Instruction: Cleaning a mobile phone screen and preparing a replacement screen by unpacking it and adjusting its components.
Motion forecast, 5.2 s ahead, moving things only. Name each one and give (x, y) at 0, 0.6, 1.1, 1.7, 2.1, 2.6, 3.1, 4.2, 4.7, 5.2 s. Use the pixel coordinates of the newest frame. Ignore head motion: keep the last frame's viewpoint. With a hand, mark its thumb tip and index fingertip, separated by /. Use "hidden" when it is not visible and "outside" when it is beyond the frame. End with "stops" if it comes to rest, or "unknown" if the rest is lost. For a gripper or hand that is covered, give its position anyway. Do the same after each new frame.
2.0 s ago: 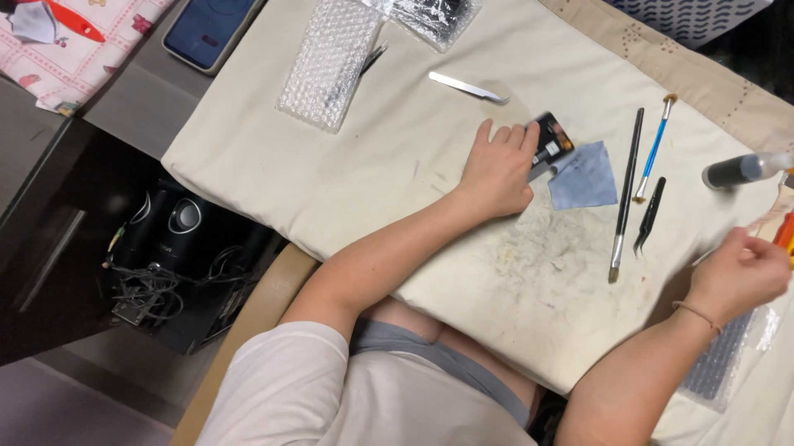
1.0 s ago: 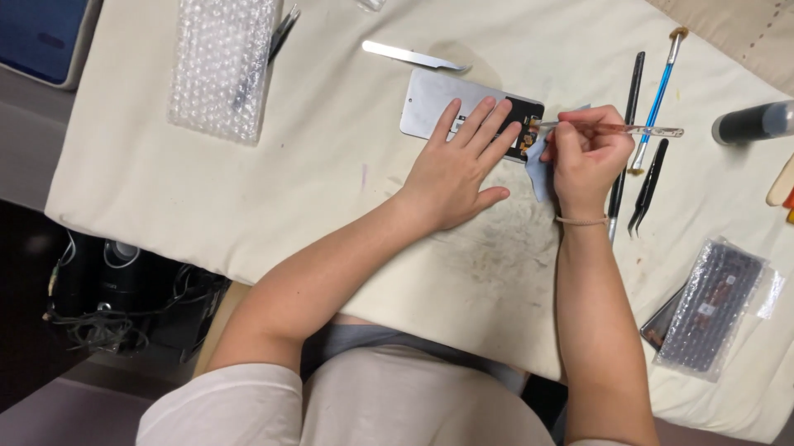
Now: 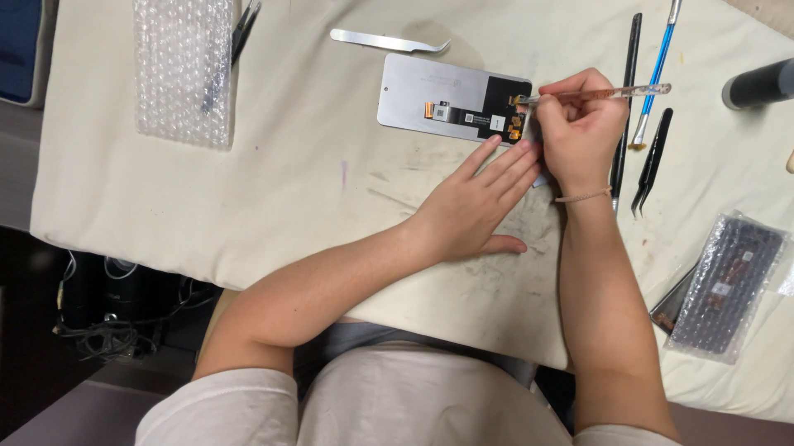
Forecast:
left hand: (527, 251)/(538, 165) (530, 212)/(529, 195) (501, 170)/(503, 99) (502, 170)/(507, 97) (502, 170)/(508, 97) (502, 170)/(507, 95) (502, 170)/(506, 95) (501, 169)/(488, 85) (502, 170)/(488, 86) (489, 159)/(484, 86)
right hand: (552, 97)/(545, 98) (542, 96)/(540, 97) (541, 96)/(537, 98) (547, 101)/(541, 100) (551, 100)/(544, 97) (550, 104)/(538, 99) (550, 107)/(537, 102) (551, 108)/(538, 110) (539, 113)/(530, 121) (538, 109)/(526, 108)

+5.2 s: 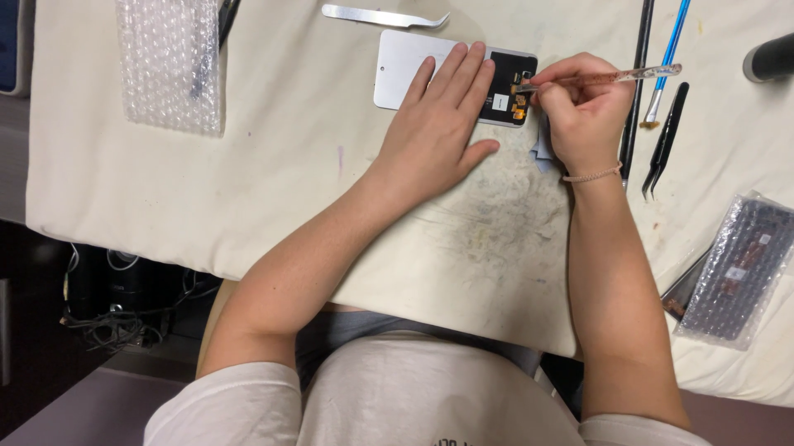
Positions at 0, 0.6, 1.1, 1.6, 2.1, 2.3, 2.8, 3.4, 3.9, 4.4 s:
small brush with clear glitter handle: (598, 79) (591, 81) (588, 82) (585, 88) (569, 93) (565, 91) (564, 89) (545, 69) (537, 71) (522, 74)
left hand: (494, 141)/(489, 63) (432, 99)/(431, 89) (423, 97)/(427, 83) (413, 94)/(425, 93) (413, 87)/(409, 94) (397, 84)/(413, 93) (387, 85)/(404, 97) (385, 84)/(398, 95) (406, 89)/(390, 83) (415, 91)/(379, 82)
right hand: (546, 87)/(533, 86) (546, 90)/(529, 87) (544, 89)/(529, 86) (539, 97)/(523, 92) (530, 102)/(513, 100) (525, 103)/(508, 102) (522, 98)/(507, 97) (505, 91)/(492, 94) (497, 91)/(482, 92) (482, 92)/(470, 99)

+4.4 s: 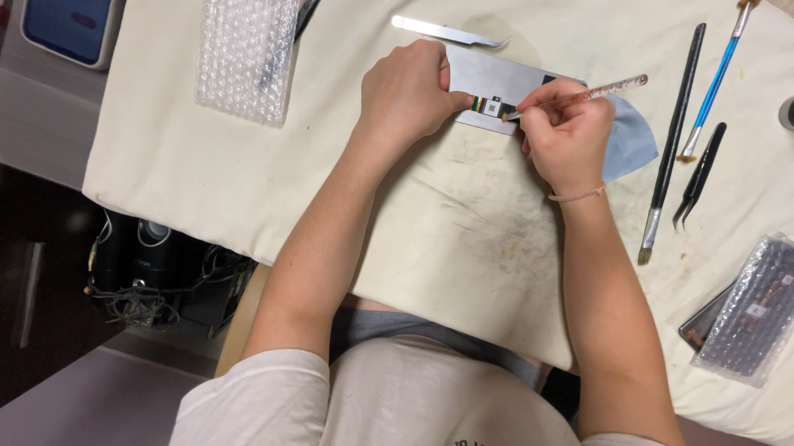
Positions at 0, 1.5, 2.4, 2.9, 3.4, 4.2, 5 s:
phone screen with orange flex cable: (499, 89) (502, 91) (503, 90) (507, 96) (506, 97) (501, 94) (470, 68)
small brush with clear glitter handle: (576, 99) (559, 111) (555, 115) (674, 176) (756, 169) (588, 114) (664, 155)
blue cleaning cloth: (627, 140) (627, 140) (627, 140) (612, 162) (702, 145) (719, 141) (719, 141)
left hand: (469, 105)/(438, 92) (465, 104)/(435, 93) (466, 106)/(437, 94) (477, 105)/(433, 92) (492, 105)/(439, 92) (459, 95)/(436, 88) (538, 156)/(541, 94)
right hand: (534, 112)/(522, 117) (518, 109)/(505, 107) (516, 106)/(506, 102) (668, 152)/(658, 158) (732, 102)/(699, 97) (575, 83)/(576, 104) (640, 131)/(654, 140)

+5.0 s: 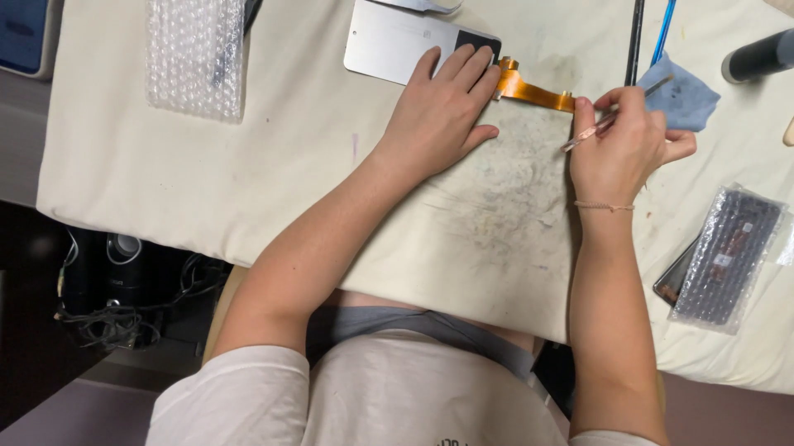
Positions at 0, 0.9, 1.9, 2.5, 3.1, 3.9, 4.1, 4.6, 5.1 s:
small brush with clear glitter handle: (615, 115) (564, 98) (555, 93) (557, 99) (561, 100) (565, 90) (566, 91) (566, 97) (571, 93)
left hand: (498, 129)/(492, 66) (499, 152)/(498, 68) (460, 146)/(481, 111) (458, 148)/(480, 112) (457, 149)/(482, 101) (464, 149)/(493, 90) (464, 149)/(493, 91) (469, 140)/(492, 89) (490, 95)/(486, 96)
right hand: (590, 94)/(605, 102) (536, 80)/(544, 86) (520, 71)/(526, 82) (520, 90)/(526, 94) (528, 93)/(532, 95) (533, 73)/(543, 78) (535, 75)/(545, 77) (532, 86)/(539, 89) (535, 85)/(544, 87)

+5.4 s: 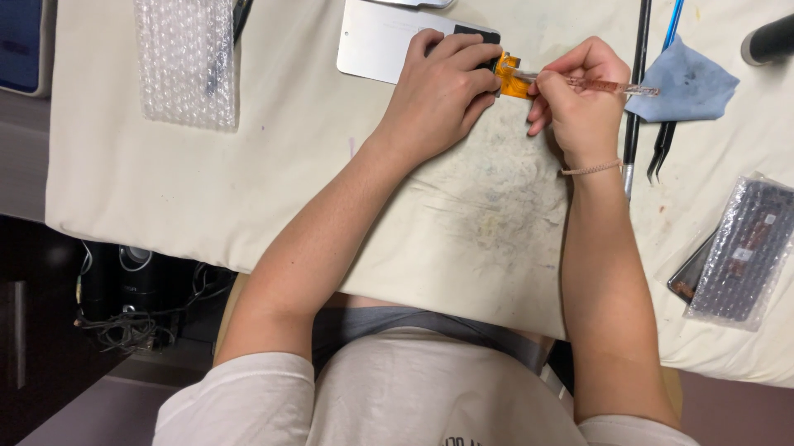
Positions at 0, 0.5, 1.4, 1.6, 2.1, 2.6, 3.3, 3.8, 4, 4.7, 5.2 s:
phone screen with orange flex cable: (418, 46) (419, 44) (419, 45) (419, 45) (419, 45) (420, 46) (388, 40) (396, 42) stops
small brush with clear glitter handle: (582, 84) (587, 83) (604, 86) (607, 85) (617, 85) (626, 84) (593, 91) (600, 91) (606, 90) (616, 88) (627, 85)
left hand: (494, 91)/(494, 91) (494, 91)/(493, 92) (493, 92)/(500, 82) (494, 92)/(501, 81) (493, 91)/(501, 80) (494, 91)/(502, 80) (492, 104)/(502, 100) (511, 141)/(525, 108) (512, 144)/(528, 108) (521, 164)/(534, 118) (524, 176)/(544, 118)
right hand: (543, 76)/(555, 79) (548, 79)/(557, 80) (555, 86)/(567, 92) (560, 85)/(571, 90) (567, 85)/(580, 91) (575, 85)/(586, 90) (548, 83)/(558, 89) (557, 86)/(561, 81) (563, 86)/(566, 82) (571, 82)/(583, 87) (578, 83)/(590, 87)

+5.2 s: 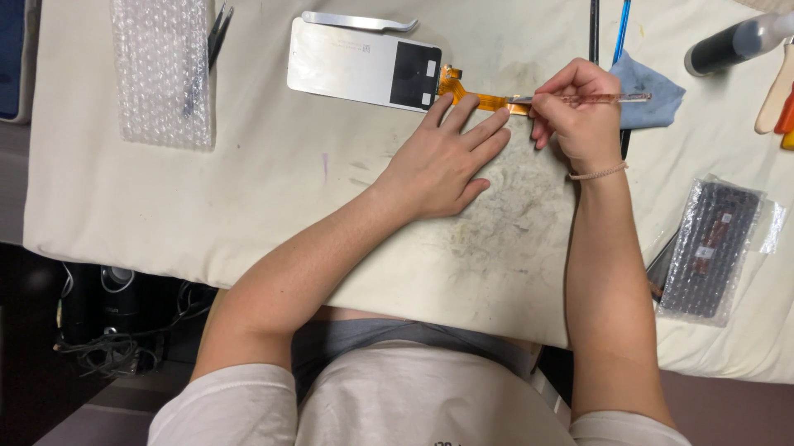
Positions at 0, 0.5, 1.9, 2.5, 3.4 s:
small brush with clear glitter handle: (577, 99) (584, 100) (600, 98) (608, 97) (682, 50)
blue cleaning cloth: (645, 94) (645, 94) (645, 94) (645, 94) (622, 100)
right hand: (534, 98)/(544, 101) (539, 96)/(549, 100) (554, 101)/(563, 105) (563, 100)/(576, 106) (662, 72)/(675, 86)

